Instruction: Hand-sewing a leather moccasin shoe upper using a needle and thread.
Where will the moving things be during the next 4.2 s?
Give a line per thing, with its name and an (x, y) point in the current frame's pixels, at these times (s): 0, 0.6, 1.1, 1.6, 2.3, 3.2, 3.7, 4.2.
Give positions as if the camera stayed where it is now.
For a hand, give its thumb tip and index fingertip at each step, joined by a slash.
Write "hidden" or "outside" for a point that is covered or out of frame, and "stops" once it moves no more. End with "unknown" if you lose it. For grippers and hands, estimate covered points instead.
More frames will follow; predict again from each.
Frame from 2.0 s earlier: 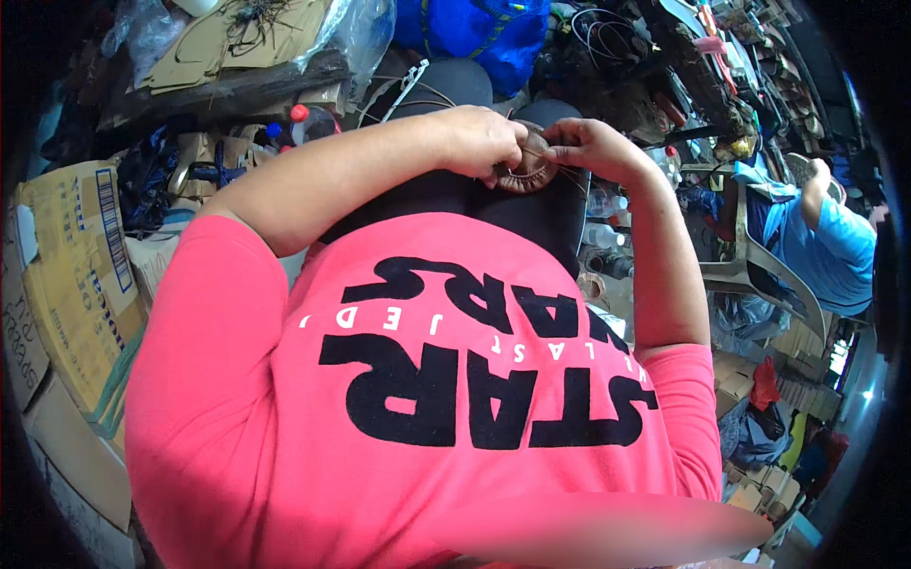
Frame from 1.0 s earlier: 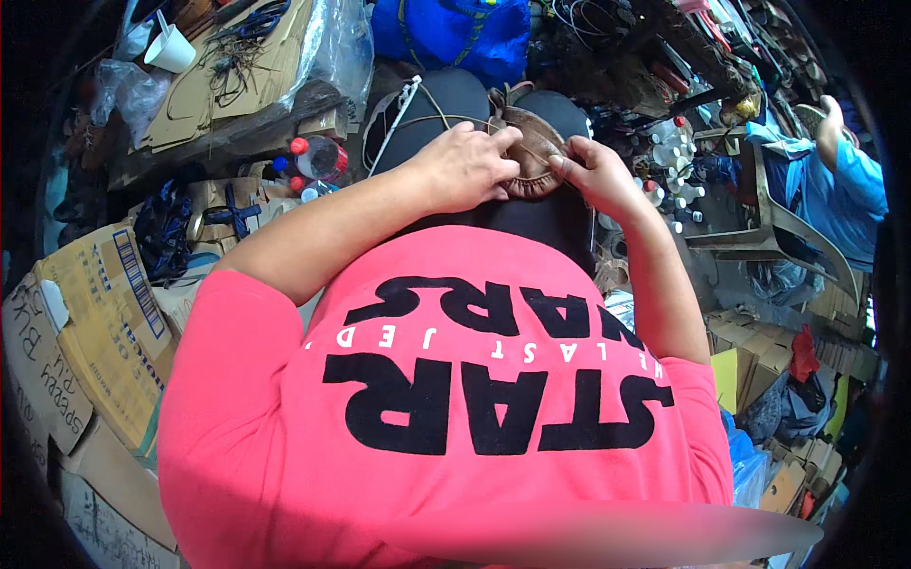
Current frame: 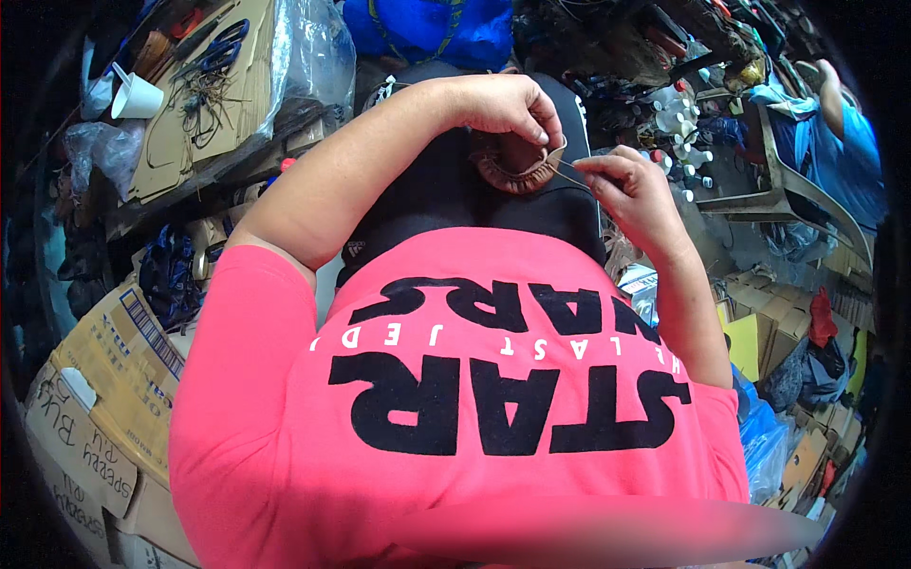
tan sewing thread with needles: (562, 171) (558, 167) (551, 159) (534, 162) (538, 160) stops
left hand: (545, 145)/(555, 147) (548, 148)/(558, 150) (538, 154)/(552, 150) (492, 149)/(511, 146) (506, 150)/(522, 148) (520, 151)/(539, 152) (518, 150)/(531, 144) (529, 153)/(531, 146)
right hand: (593, 179)/(582, 167) (577, 178)/(571, 164) (564, 170)/(559, 162) (572, 194)/(558, 172) (581, 176)/(558, 161) (568, 179)/(551, 162) (568, 169)/(554, 155) (552, 166)/(556, 161)

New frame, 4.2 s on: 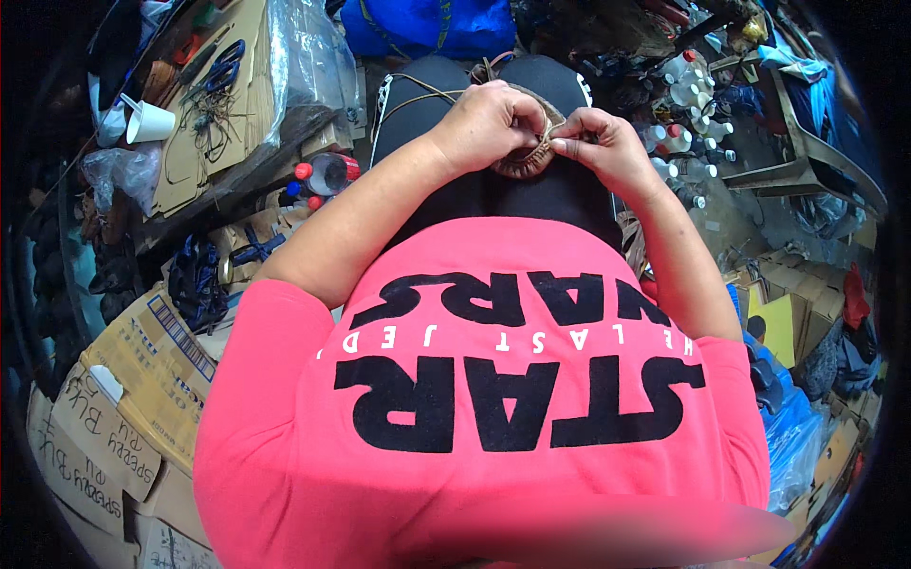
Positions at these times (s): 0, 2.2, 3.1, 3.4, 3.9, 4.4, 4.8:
brown leather moccasin upper: (528, 141) (529, 119) (531, 133) (530, 134) (524, 144) (515, 129) (515, 129)
tan sewing thread with needles: (545, 141) (531, 129) (558, 135) (557, 136) (556, 149) (553, 146) (541, 137)
left hand: (530, 135)/(532, 128) (117, 120)/(112, 122) (549, 131)/(551, 125) (547, 131)/(555, 126) (532, 146)/(557, 143) (504, 151)/(503, 132) (373, 37)/(388, 63)
right hand: (556, 145)/(560, 140) (754, 267)/(756, 263) (587, 140)/(583, 130) (577, 148)/(573, 138) (586, 155)/(569, 148) (619, 151)/(609, 158) (733, 199)/(721, 191)

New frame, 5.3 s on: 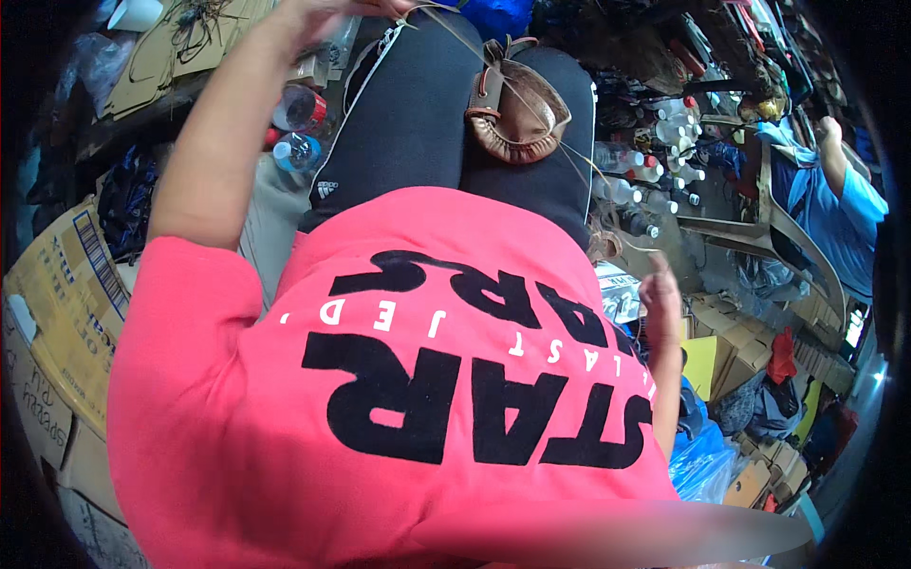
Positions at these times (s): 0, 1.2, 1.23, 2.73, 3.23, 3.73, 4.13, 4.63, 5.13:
left hand: outside (545, 115)/(557, 120) (545, 116)/(557, 120) (488, 108)/(521, 101) (501, 119)/(517, 115) (502, 114)/(521, 112) (504, 120)/(523, 120) (512, 124)/(531, 124) (522, 129)/(526, 124)
right hand: (661, 270)/(650, 267) (589, 158)/(579, 144) (589, 158)/(579, 145) (564, 164)/(558, 145) (569, 163)/(557, 141) (578, 162)/(556, 137) (571, 160)/(553, 136) (562, 156)/(551, 135) (553, 147)/(553, 134)

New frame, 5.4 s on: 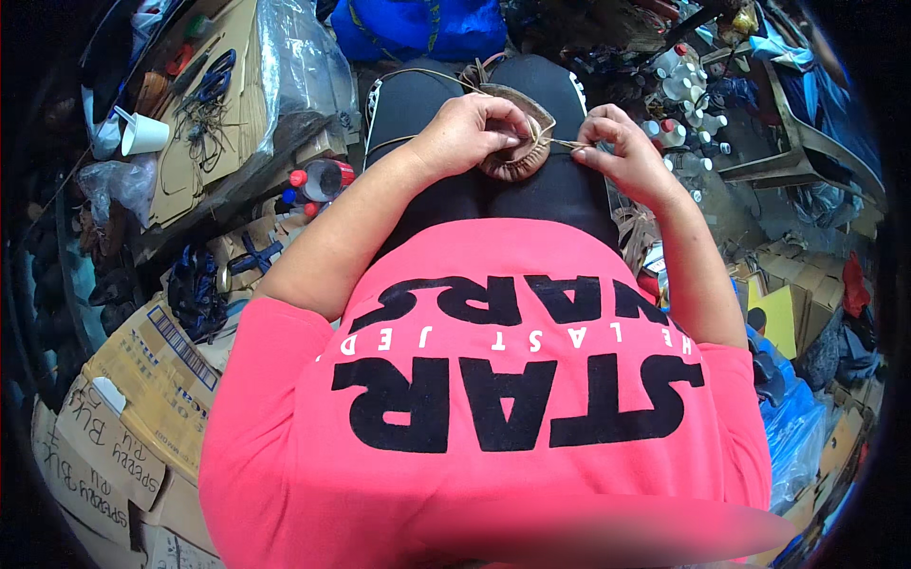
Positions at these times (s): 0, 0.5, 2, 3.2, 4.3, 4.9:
brown leather moccasin upper: (518, 137) (518, 136) (519, 130) (503, 124) (503, 124) (510, 140)
tan sewing thread with needles: (549, 141) (558, 144) (555, 139) (521, 130) (524, 125) (549, 127)
left hand: (516, 144)/(524, 136) (507, 137)/(525, 129) (517, 132)/(519, 124) (356, 119)/(356, 120) (180, 38)/(183, 30) (538, 128)/(534, 120)
right hand: (579, 157)/(584, 146) (597, 173)/(604, 167) (590, 151)/(589, 139) (628, 149)/(624, 147) (710, 206)/(704, 195) (567, 134)/(561, 125)

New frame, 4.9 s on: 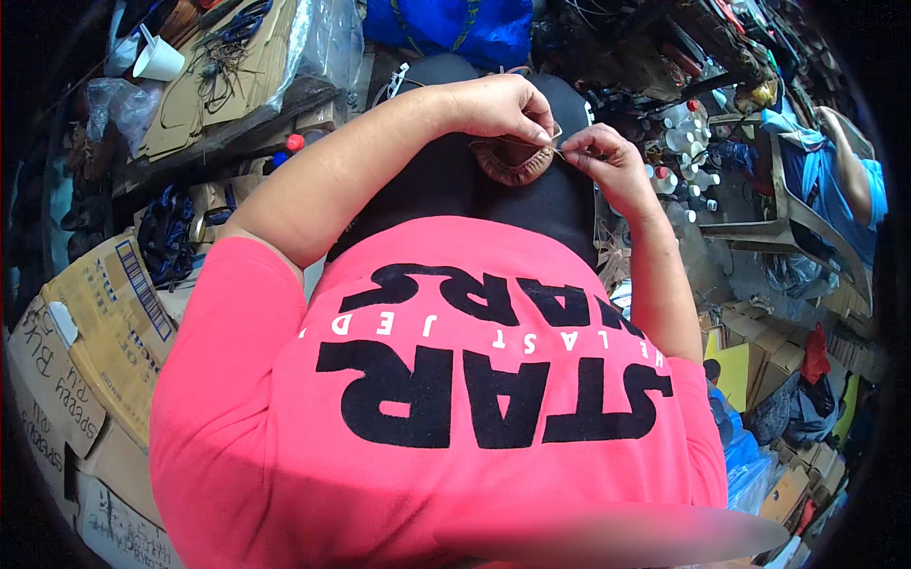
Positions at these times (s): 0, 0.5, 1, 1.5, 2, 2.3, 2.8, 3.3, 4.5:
brown leather moccasin upper: (515, 151) (512, 158) (509, 159) (512, 138) (512, 138) (512, 138) (513, 139) (516, 89) (509, 122)
tan sewing thread with needles: (554, 148) (546, 159) (536, 160) (539, 153) (544, 149) (539, 149) (531, 133) (517, 108) (483, 99)
left hand: (545, 146)/(542, 138) (532, 157)/(547, 155) (525, 139)/(532, 127) (418, 26)/(445, 40) (409, 45)/(418, 70) (363, 59)/(350, 72) (473, 149)/(495, 131) (477, 132)/(475, 110) (405, 72)/(388, 78)
right hand: (569, 158)/(566, 148) (576, 174)/(561, 164) (550, 167)/(549, 159) (634, 128)/(618, 126) (657, 159)/(639, 178) (644, 168)/(646, 139) (543, 140)/(546, 137) (566, 136)/(568, 149) (552, 121)/(562, 119)

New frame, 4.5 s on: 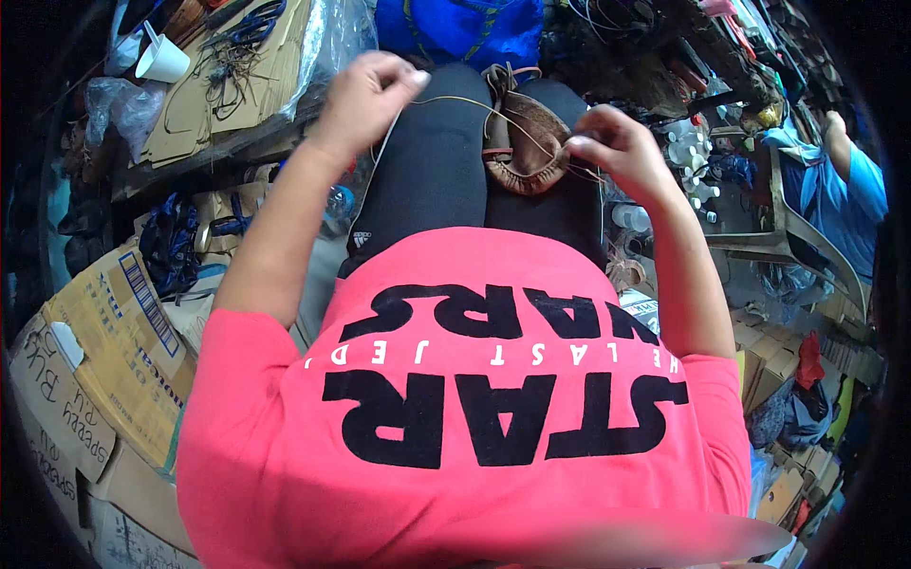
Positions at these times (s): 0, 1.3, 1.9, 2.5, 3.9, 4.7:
brown leather moccasin upper: (528, 141) (528, 158) (528, 160) (525, 155) (533, 149) (530, 146)
tan sewing thread with needles: (505, 118) (563, 167) (566, 163) (554, 157) stops
left hand: (429, 86)/(411, 91) (553, 148)/(564, 148) (547, 157)/(564, 154) (528, 127)/(553, 121) (522, 154)/(532, 148) (514, 156)/(522, 152)
right hand: (572, 143)/(580, 140) (591, 180)/(584, 169) (589, 172)/(574, 158) (576, 171)/(569, 159) (591, 178)/(567, 161) (573, 183)/(561, 161)

